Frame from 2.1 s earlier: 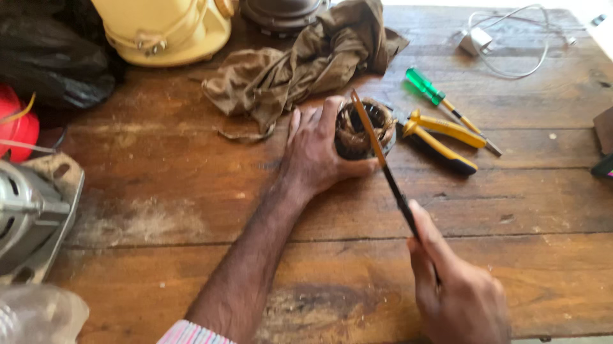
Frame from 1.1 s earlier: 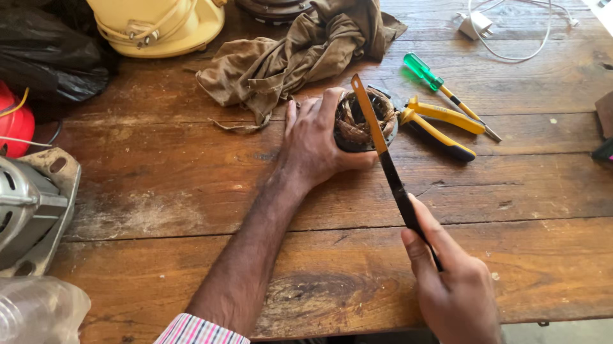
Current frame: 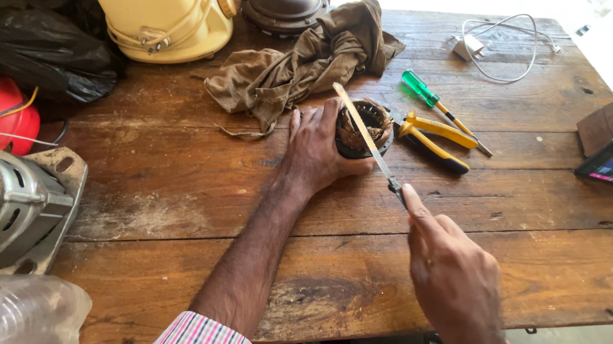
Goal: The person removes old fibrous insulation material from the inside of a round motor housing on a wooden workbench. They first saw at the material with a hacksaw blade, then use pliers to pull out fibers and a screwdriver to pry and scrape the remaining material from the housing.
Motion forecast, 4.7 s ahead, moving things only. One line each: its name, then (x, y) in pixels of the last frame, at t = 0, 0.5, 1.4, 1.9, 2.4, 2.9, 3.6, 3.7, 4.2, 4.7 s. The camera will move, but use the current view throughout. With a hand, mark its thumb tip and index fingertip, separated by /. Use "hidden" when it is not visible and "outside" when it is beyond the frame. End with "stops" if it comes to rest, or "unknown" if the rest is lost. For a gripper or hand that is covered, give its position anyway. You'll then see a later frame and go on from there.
orange and black hacksaw blade with taped handle: (393, 183) (396, 177) (387, 181) (386, 178) (395, 173) (397, 178) (390, 181) (392, 187) (380, 163) (372, 157)
right hand: (412, 229)/(414, 197) (413, 225)/(410, 198) (403, 191)/(367, 195) (396, 194)/(384, 203) (392, 194)/(394, 189) (401, 202)/(384, 193) (392, 199)/(397, 178) (393, 211)/(408, 175) (391, 202)/(396, 172) (383, 199)/(390, 169)

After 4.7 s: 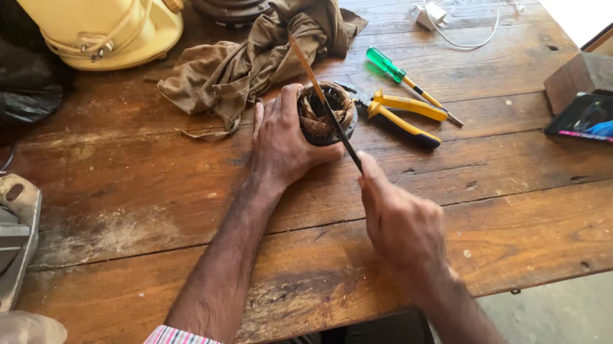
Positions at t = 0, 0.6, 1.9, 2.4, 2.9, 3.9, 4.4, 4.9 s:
orange and black hacksaw blade with taped handle: (345, 141) (347, 149) (352, 154) stops
round motor housing with fibrous windings: (327, 113) (329, 116) (342, 119) (340, 120) (342, 120) (337, 122) stops
left hand: (346, 149)/(304, 86) (348, 154)/(304, 88) (353, 160)/(315, 93) (354, 161)/(311, 96) (351, 161)/(315, 96) (354, 162)/(307, 96) (352, 162)/(307, 93) (354, 163)/(305, 98)
right hand: (360, 183)/(364, 151) (360, 189)/(363, 154) outside unknown

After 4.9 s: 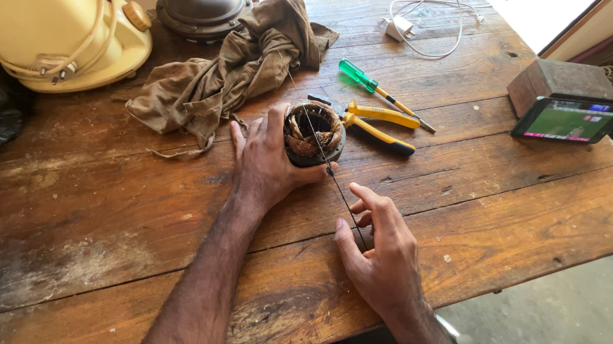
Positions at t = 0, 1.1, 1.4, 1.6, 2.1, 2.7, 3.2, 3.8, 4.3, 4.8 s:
orange and black hacksaw blade with taped handle: (329, 166) (329, 166) (329, 166) (329, 166) (329, 167) (335, 169) (340, 179) (350, 194) (345, 192) (337, 179)
right hand: (339, 221)/(355, 182) (339, 222)/(355, 183) (339, 221)/(355, 183) (340, 221)/(355, 183) (343, 218)/(355, 181) (351, 215)/(350, 173) (354, 218)/(353, 179) (365, 235)/(365, 191) (358, 235)/(359, 191) (352, 227)/(353, 186)

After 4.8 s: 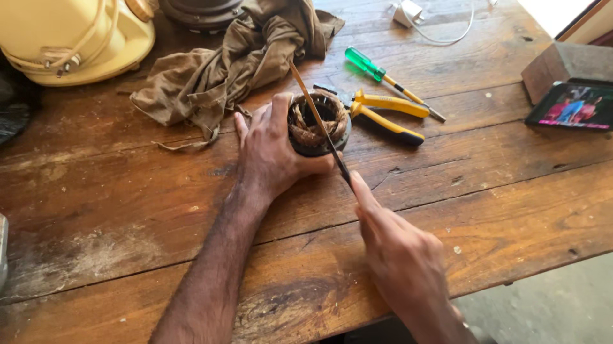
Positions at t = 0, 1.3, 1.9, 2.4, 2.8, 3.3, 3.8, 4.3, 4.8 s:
orange and black hacksaw blade with taped handle: (344, 170) (344, 167) (358, 198) (391, 239) (396, 253) (406, 186) (388, 163) stops
green-handled screwdriver: (389, 80) (389, 80) (389, 80) (389, 80) (389, 80) (389, 80) (389, 80) (391, 84) (465, 61)
left hand: (335, 162)/(290, 101) (338, 162)/(291, 101) (334, 161)/(291, 96) (330, 159)/(290, 96) (339, 155)/(293, 95) (339, 149)/(312, 104) (340, 150)/(322, 121) (342, 155)/(321, 122) (342, 146)/(323, 116)
right hand: (359, 218)/(361, 177) (354, 206)/(355, 160) (366, 247)/(371, 199) (404, 285)/(409, 240) (420, 293)/(418, 258) (435, 215)/(452, 179) (436, 156)/(433, 132) (404, 95)/(409, 92) (420, 80)/(442, 66)

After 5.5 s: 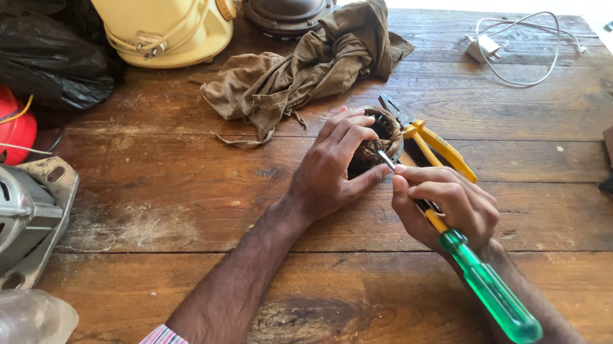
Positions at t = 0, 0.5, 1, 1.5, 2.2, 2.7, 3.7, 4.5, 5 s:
green-handled screwdriver: (441, 227) (412, 238) (404, 243) (449, 209) (451, 209) (445, 208) (376, 232) (397, 226) (396, 226)
round motor housing with fibrous windings: (374, 138) (373, 136) (373, 135) (371, 135) (369, 136) (362, 134) (359, 132) stops
left hand: (390, 171)/(374, 137) (382, 167)/(372, 136) (384, 165)/(370, 138) (383, 162)/(368, 136) (384, 171)/(362, 136) (388, 169)/(362, 134) (380, 160)/(365, 131) (372, 168)/(361, 131) (372, 165)/(360, 130)
right hand: (395, 180)/(417, 187) (376, 190)/(395, 196) (372, 190)/(389, 200) (390, 170)/(416, 173) (397, 166)/(419, 174) (395, 165)/(415, 175) (360, 172)/(371, 188) (372, 173)/(388, 186) (371, 172)/(387, 186)

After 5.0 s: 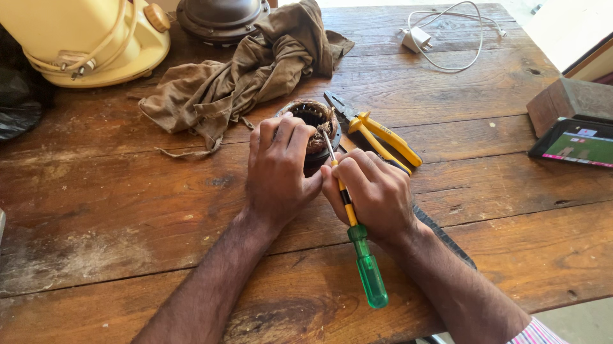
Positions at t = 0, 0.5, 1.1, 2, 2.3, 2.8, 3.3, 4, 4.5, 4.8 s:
green-handled screwdriver: (351, 217) (351, 217) (398, 184) (391, 195) (396, 186) (390, 189) (348, 214) (371, 192) (340, 213) (324, 217)
left hand: (328, 161)/(311, 128) (327, 162)/(312, 129) (336, 158)/(314, 132) (340, 156)/(316, 130) (333, 161)/(313, 132) (334, 162)/(310, 135) (319, 160)/(309, 130) (333, 160)/(308, 128) (318, 162)/(309, 128) (311, 149)/(308, 123)
right hand: (325, 168)/(341, 180) (327, 170)/(342, 180) (344, 150)/(357, 155) (347, 157)/(359, 160) (347, 159)/(357, 157) (340, 158)/(356, 161) (323, 172)/(323, 167) (329, 156)/(341, 159) (321, 173)/(323, 171) (319, 167)/(317, 169)

